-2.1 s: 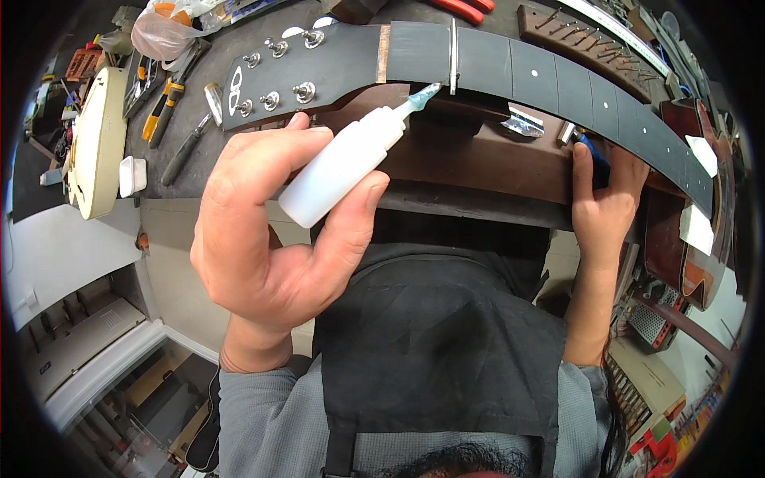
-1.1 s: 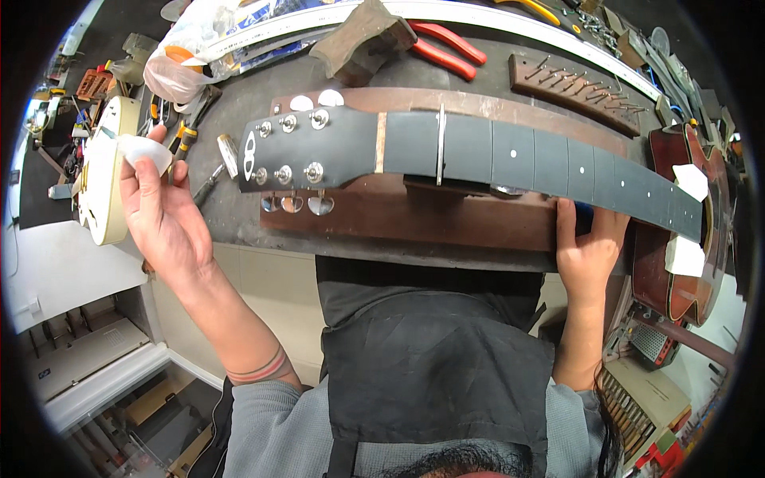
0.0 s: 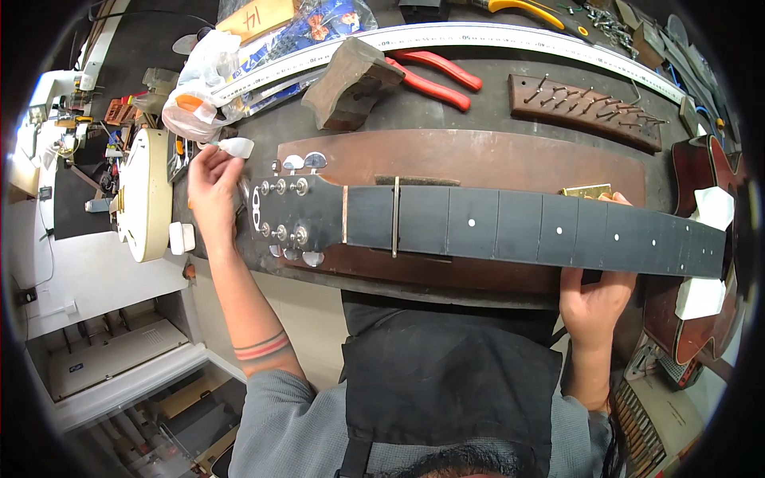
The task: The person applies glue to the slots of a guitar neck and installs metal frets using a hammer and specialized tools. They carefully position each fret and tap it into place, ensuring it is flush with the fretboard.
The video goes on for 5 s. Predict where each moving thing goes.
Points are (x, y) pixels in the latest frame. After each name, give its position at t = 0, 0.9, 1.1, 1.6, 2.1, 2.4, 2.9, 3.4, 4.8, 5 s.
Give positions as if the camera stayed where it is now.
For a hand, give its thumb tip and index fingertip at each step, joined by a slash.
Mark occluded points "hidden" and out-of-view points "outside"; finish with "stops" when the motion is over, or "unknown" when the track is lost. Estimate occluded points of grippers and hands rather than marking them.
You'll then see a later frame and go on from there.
dark red acoustic guitar: (538, 229) (705, 206) hidden hidden hidden hidden hidden (604, 204) (553, 227) (554, 222)
left hand: (227, 158)/(216, 152) (136, 227)/(105, 229) (59, 249)/(26, 243) unknown
right hand: (577, 249)/(598, 212) (708, 283)/(709, 248) unknown

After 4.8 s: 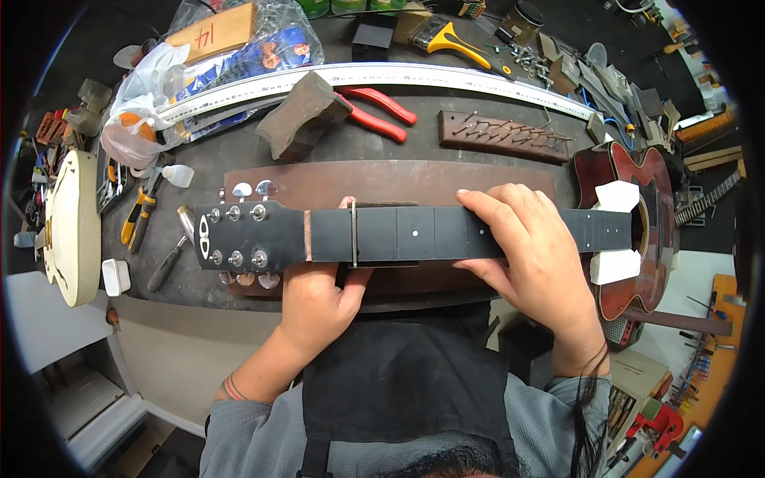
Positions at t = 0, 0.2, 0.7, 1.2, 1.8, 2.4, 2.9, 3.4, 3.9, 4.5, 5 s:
metal fret wire: hidden hidden hidden (513, 103) (402, 341) (413, 308) (442, 320) (445, 304) (401, 346) (406, 374) (397, 368)
yellow and black end nippers: (141, 209) (141, 209) (141, 209) (141, 209) (141, 209) (141, 209) (127, 207) (104, 285) (228, 336) (317, 286) (294, 302)
left hand: (365, 260)/(356, 214) (364, 260)/(358, 212) (356, 273)/(342, 246) (333, 291)/(326, 280) (379, 350)/(373, 343) (154, 212)/(131, 190) (133, 212)/(128, 221) (88, 264)/(111, 264) (319, 368)/(291, 335) (385, 352)/(369, 320) (365, 355)/(343, 315)
right hand: (469, 268)/(470, 196) (496, 250)/(502, 184) (488, 115)/(492, 107) (524, 116)/(530, 111) (434, 338)/(410, 342) (410, 320)/(395, 318) (428, 323)/(416, 318) (446, 318)/(432, 313) (410, 355)/(391, 361) (422, 361)/(393, 375) (426, 373)/(402, 375)

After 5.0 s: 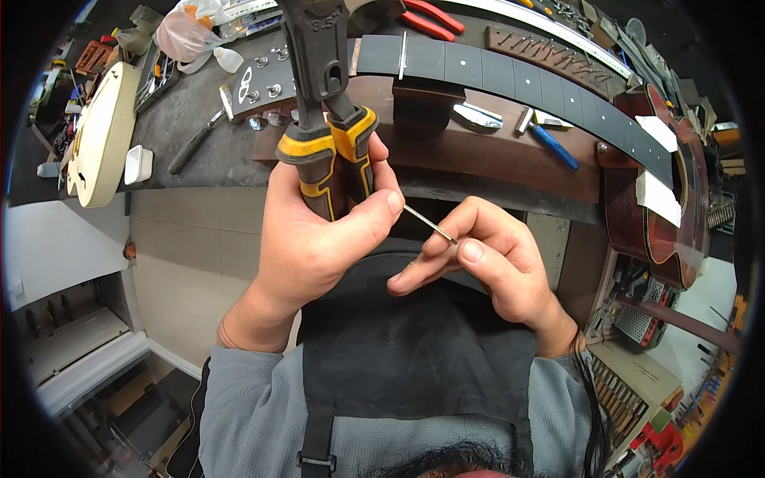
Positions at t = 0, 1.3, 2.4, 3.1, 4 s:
metal fret wire: (430, 223) (438, 224) (453, 250) (412, 252) (488, 81)
yellow and black end nippers: (325, 105) (357, 108) (311, 180) (307, 157) (161, 140)
left hand: (394, 194)/(376, 140) (407, 204)/(393, 149) (442, 240)/(404, 193) (407, 258)/(387, 213) (159, 132)/(165, 131)
right hand: (467, 238)/(434, 245) (467, 239)/(453, 234) (443, 242)/(465, 255) (413, 292)/(396, 207) (484, 126)/(484, 48)

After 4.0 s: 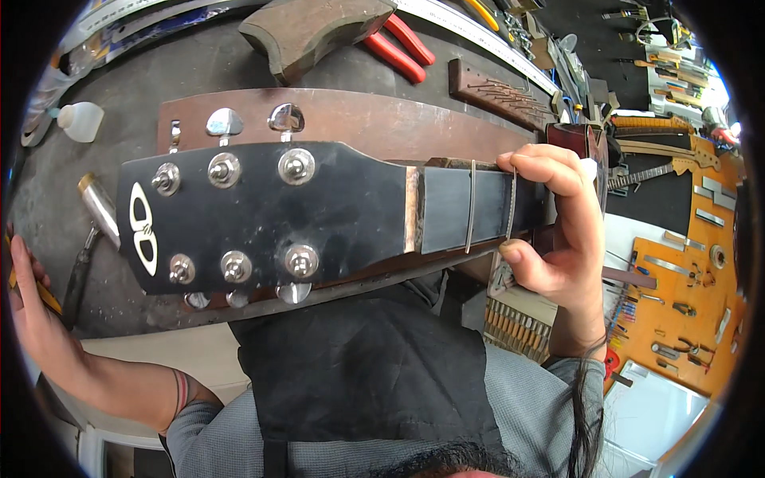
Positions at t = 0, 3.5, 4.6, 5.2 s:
metal fret wire: (513, 204) (508, 207) (477, 182) (468, 203)
yellow and black end nippers: (33, 284) (31, 228) (88, 376) (88, 376)
brass-tipped steel hammer: (91, 239) (91, 239) hidden (540, 199)
left hand: (24, 258)/(28, 247) (41, 231)/(38, 209) unknown
right hand: (499, 250)/(518, 160) (489, 250)/(506, 160) (479, 212)/(504, 153) (470, 212)/(510, 158)

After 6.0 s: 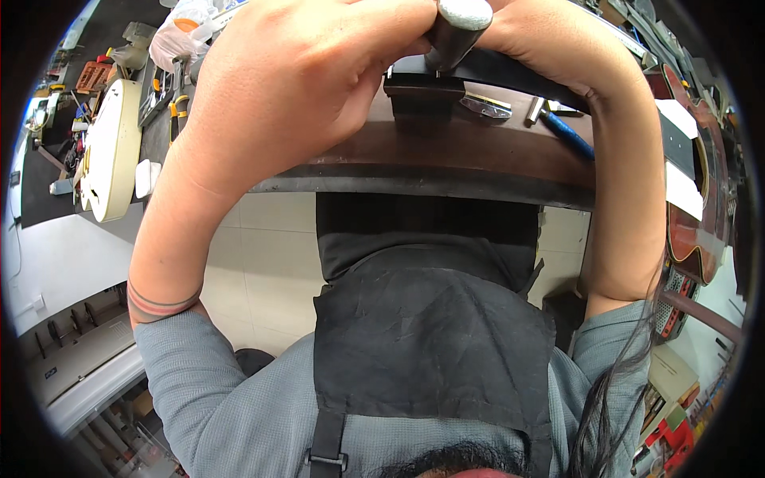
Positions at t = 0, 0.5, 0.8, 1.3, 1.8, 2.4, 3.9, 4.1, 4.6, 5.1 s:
brass-tipped steel hammer: (454, 33) (470, 38) (459, 41) (458, 37) (466, 45) (465, 46) (466, 40) (468, 25) (460, 44) (153, 39)
left hand: (392, 44)/(406, 39) (393, 45)/(416, 41) (373, 46)/(415, 34) (381, 37)/(410, 33) (387, 52)/(415, 48) (389, 42)/(421, 26) (392, 46)/(423, 43) (385, 28)/(433, 14) (387, 47)/(423, 49) (169, 45)/(178, 26)
right hand: (432, 34)/(456, 33) (437, 46)/(426, 33) (437, 40)/(450, 49) (412, 34)/(424, 33) (423, 35)/(425, 27) (423, 32)/(441, 27) (444, 36)/(458, 32) (416, 34)/(437, 28) (433, 35)/(454, 42) (564, 72)/(553, 59)

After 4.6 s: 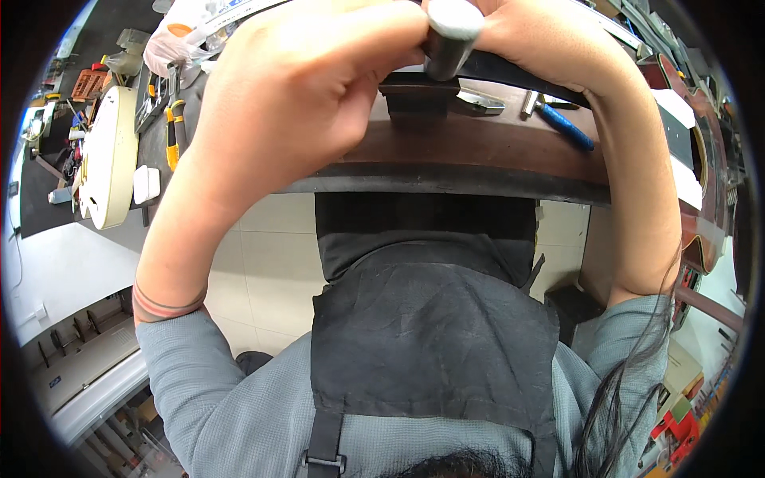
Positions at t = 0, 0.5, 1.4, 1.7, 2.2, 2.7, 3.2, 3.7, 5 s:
brass-tipped steel hammer: (449, 38) (141, 44) (365, 195) (380, 193) (387, 195) (391, 172) (349, 158) (339, 145) (298, 127)
curved metal fret-setting block: (480, 102) (480, 102) (489, 101) (493, 102) (490, 101) (460, 197) (432, 245) (437, 219) (481, 51)
left hand: (375, 44)/(411, 44) (158, 53)/(166, 33) (400, 226)/(394, 219) (407, 231)/(407, 210) (410, 225)/(415, 201) (442, 196)/(426, 197) (432, 254)/(369, 185) (418, 231)/(359, 167) (355, 170)/(304, 149)
right hand: (423, 30)/(444, 37) (556, 63)/(545, 49) (516, 129)/(515, 109) (555, 126)/(557, 106) (503, 134)/(512, 110) (454, 214)/(476, 172) (430, 311)/(406, 194) (419, 285)/(404, 149) (459, 98)/(455, 5)

